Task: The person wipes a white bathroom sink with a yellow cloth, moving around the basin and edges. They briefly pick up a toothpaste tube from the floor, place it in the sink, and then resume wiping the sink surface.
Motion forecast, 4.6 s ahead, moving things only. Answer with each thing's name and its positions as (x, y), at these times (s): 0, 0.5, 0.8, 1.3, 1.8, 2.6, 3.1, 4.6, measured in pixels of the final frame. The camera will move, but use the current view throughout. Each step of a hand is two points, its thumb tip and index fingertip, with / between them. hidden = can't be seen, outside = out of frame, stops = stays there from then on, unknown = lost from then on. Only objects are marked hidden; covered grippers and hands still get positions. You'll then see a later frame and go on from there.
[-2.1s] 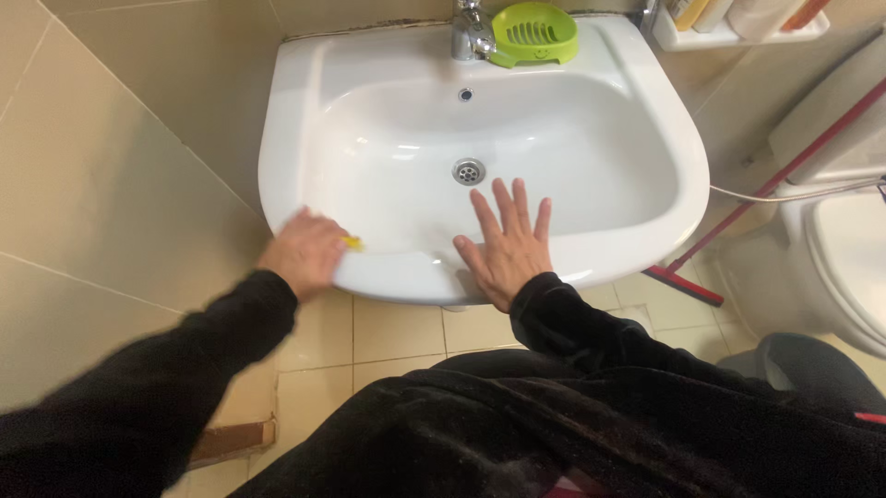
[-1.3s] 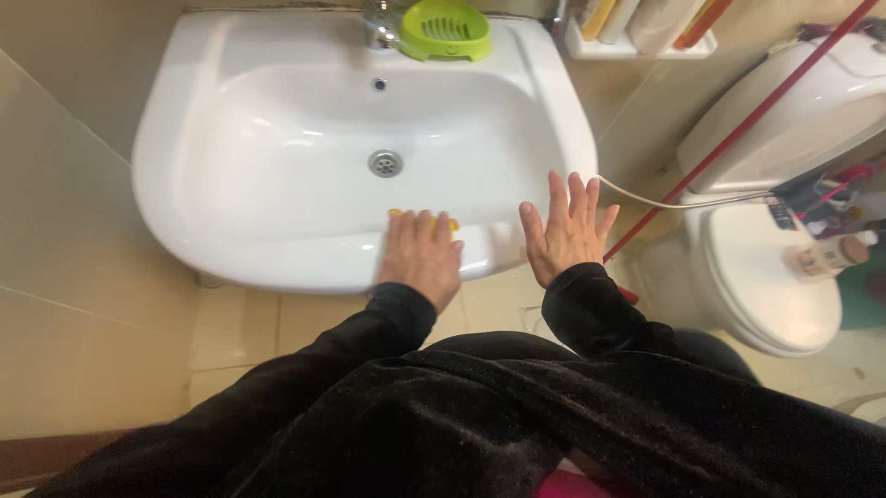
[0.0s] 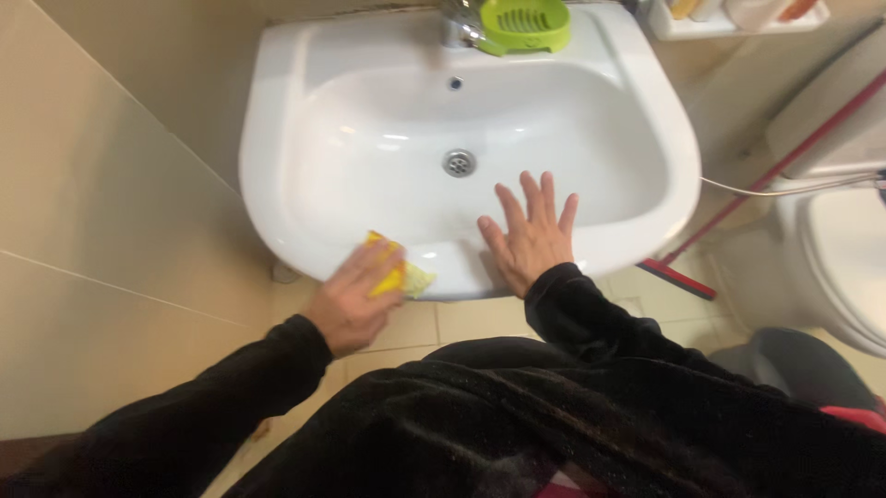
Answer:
yellow cloth: (392, 268) hidden hidden hidden (435, 254) (465, 244) (649, 205) (315, 118)
left hand: (385, 300)/(392, 296) (419, 225)/(408, 229) (579, 210)/(565, 214) (653, 214)/(643, 215) (422, 259)/(421, 250) (477, 265)/(471, 250) (700, 255)/(696, 218) (329, 179)/(324, 166)
right hand: (485, 220)/(505, 187) (496, 223)/(512, 194) (638, 212)/(653, 189) (705, 185)/(721, 156) (518, 208)/(532, 175) (572, 225)/(586, 194) (706, 211)/(704, 179) (437, 191)/(459, 164)

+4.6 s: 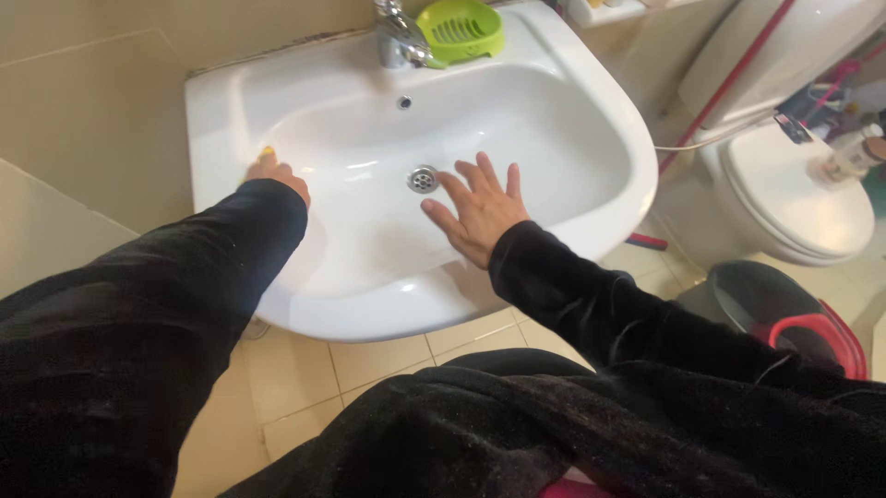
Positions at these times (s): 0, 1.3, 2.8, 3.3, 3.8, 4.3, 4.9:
yellow cloth: (267, 152) (505, 231) (545, 142) (480, 239) (277, 212) (487, 196) (556, 199)
left hand: (298, 214)/(288, 201) (508, 227)/(500, 218) (545, 119)/(530, 135) (472, 242)/(482, 239) (325, 239)/(314, 224) (484, 209)/(474, 199) (562, 205)/(557, 195)
right hand: (429, 206)/(440, 173) (532, 169)/(535, 127) (607, 138)/(618, 96) (520, 177)/(524, 138) (407, 237)/(400, 210) (563, 158)/(576, 119) (588, 131)/(600, 99)

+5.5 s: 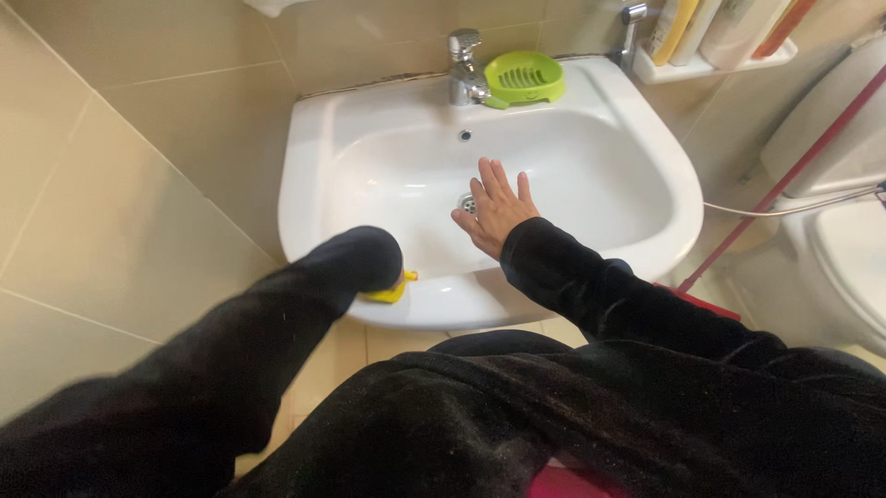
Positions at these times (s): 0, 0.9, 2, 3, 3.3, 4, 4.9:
yellow cloth: (392, 290) (484, 254) (599, 280) (561, 255) (605, 276) (359, 278) (629, 230)
left hand: (389, 277)/(388, 266) (533, 274)/(514, 240) (612, 262)/(595, 259) (616, 279)/(603, 260) (614, 295)/(599, 254) (349, 313)/(367, 254) (669, 261)/(660, 245)
right hand: (455, 213)/(477, 179) (601, 265)/(620, 212) (649, 358)/(638, 355) (665, 257)/(678, 213) (643, 235)/(677, 186) (461, 301)/(481, 245) (712, 315)/(742, 237)

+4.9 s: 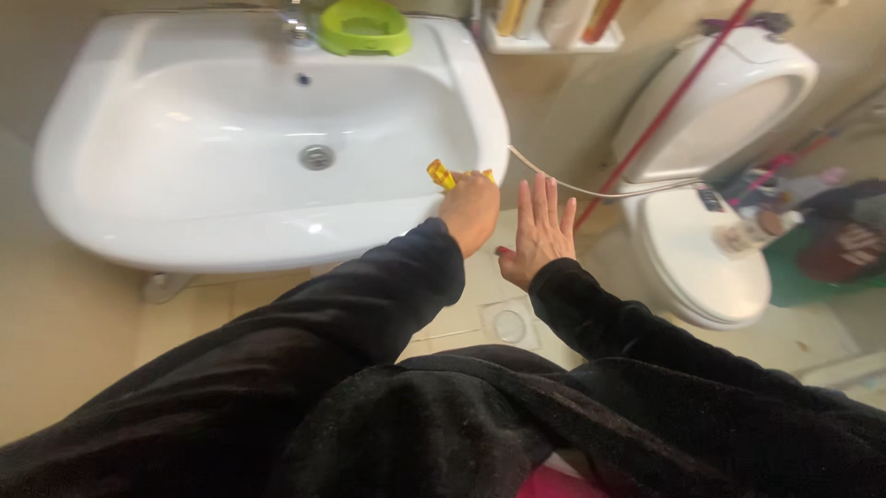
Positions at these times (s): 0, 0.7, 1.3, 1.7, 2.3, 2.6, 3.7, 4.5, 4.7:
yellow cloth: (447, 176) (340, 223) (148, 213) (100, 198) (88, 119) (82, 91) (106, 29) (77, 90) (50, 145)
left hand: (480, 207)/(476, 193) (346, 250)/(357, 210) (134, 230)/(159, 198) (84, 224)/(111, 186) (80, 151)/(97, 114) (68, 108)/(90, 87) (86, 38)/(112, 20) (52, 108)/(92, 80) (38, 175)/(75, 126)
right hand: (505, 255)/(529, 182) (408, 273)/(389, 195) (200, 265)/(188, 180) (146, 250)/(148, 151) (61, 168)/(112, 89) (50, 135)/(116, 74) (37, 106)/(108, 56) (58, 153)/(134, 91) (82, 222)/(168, 143)

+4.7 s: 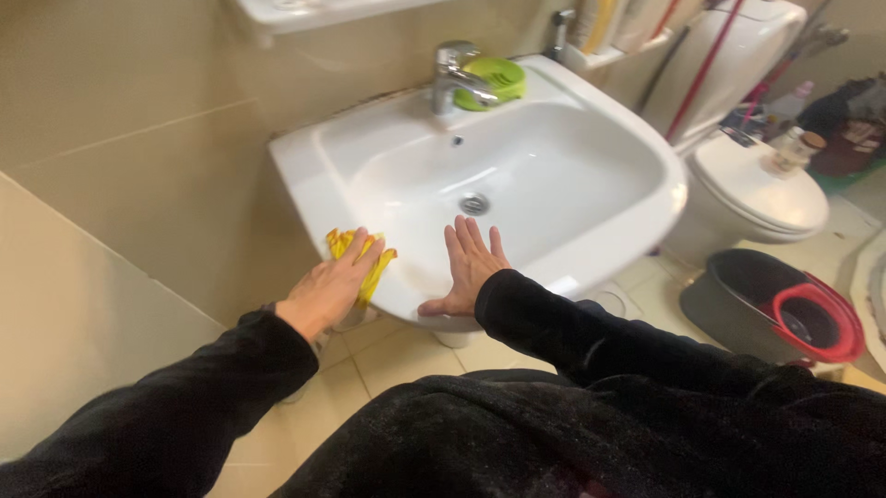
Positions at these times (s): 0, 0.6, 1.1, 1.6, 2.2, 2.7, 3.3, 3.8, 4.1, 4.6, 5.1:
yellow cloth: (360, 263) (498, 278) (589, 254) (660, 206) (671, 134) (618, 94) (551, 75) (593, 91) (628, 118) (695, 200) (610, 272)
left hand: (355, 292)/(377, 239) (499, 296)/(499, 258) (589, 277)/(578, 254) (673, 225)/(658, 206) (683, 151)/(647, 120) (636, 107)/(609, 86) (563, 79)/(536, 66) (610, 102)/(595, 84) (658, 124)/(643, 110) (696, 217)/(695, 187) (613, 308)/(595, 258)
right hand: (424, 317)/(454, 227) (589, 331)/(612, 238) (629, 283)/(632, 194) (688, 239)/(675, 160) (701, 162)/(671, 99) (647, 111)/(618, 77) (617, 100)/(595, 70) (644, 108)/(623, 76) (680, 136)/(661, 99) (714, 188)/(686, 153) (689, 230)/(656, 192)

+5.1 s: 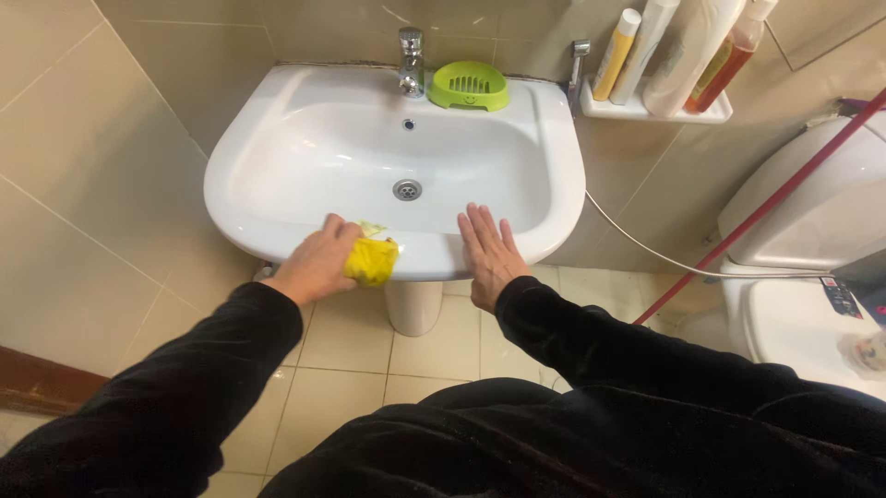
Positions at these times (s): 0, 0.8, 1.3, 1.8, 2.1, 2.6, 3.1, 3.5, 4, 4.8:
yellow cloth: (370, 257) (490, 257) (535, 240) (357, 256) (255, 221) (168, 171) (199, 190) (258, 230) (451, 243) (269, 219)
left hand: (351, 287)/(357, 236) (468, 257)/(478, 232) (532, 247)/(539, 227) (328, 256)/(353, 248) (228, 224)/(251, 207) (164, 192)/(152, 149) (202, 207)/(206, 186) (257, 253)/(262, 223) (451, 282)/(446, 251) (254, 203)/(261, 190)
right hand: (492, 271)/(466, 216) (576, 271)/(551, 216) (565, 262)/(553, 204) (443, 272)/(432, 213) (384, 278)/(374, 213) (355, 249)/(347, 192) (415, 253)/(396, 194) (460, 251)/(437, 198) (537, 271)/(515, 211) (471, 268)/(454, 210)

